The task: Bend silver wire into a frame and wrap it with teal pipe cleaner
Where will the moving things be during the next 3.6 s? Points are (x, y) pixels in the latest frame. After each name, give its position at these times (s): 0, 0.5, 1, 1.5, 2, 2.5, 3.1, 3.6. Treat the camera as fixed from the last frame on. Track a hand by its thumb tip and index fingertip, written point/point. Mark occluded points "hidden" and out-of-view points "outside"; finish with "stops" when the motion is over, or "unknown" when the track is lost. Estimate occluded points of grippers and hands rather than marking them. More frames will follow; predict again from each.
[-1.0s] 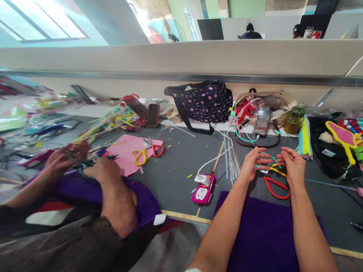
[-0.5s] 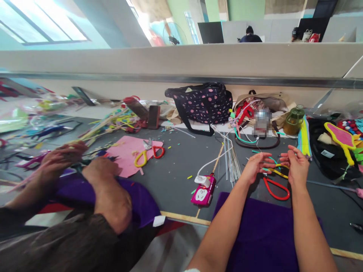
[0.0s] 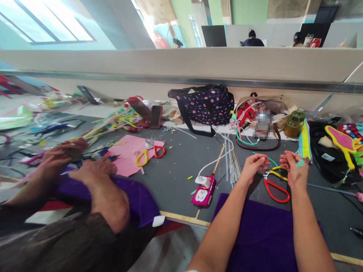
left hand: (266, 157)/(267, 158) (270, 162)/(270, 160) (262, 158)/(267, 155) (265, 156)/(265, 156) (265, 155)/(266, 158) (263, 154)/(264, 154) (268, 159)/(265, 157) (271, 163)/(269, 160)
right hand: (286, 153)/(286, 153) (286, 153)/(286, 150) (270, 158)/(269, 159) (269, 159)/(269, 157) (268, 158)/(269, 158) (269, 157)/(270, 159) (278, 154)/(277, 156) (284, 153)/(284, 156)

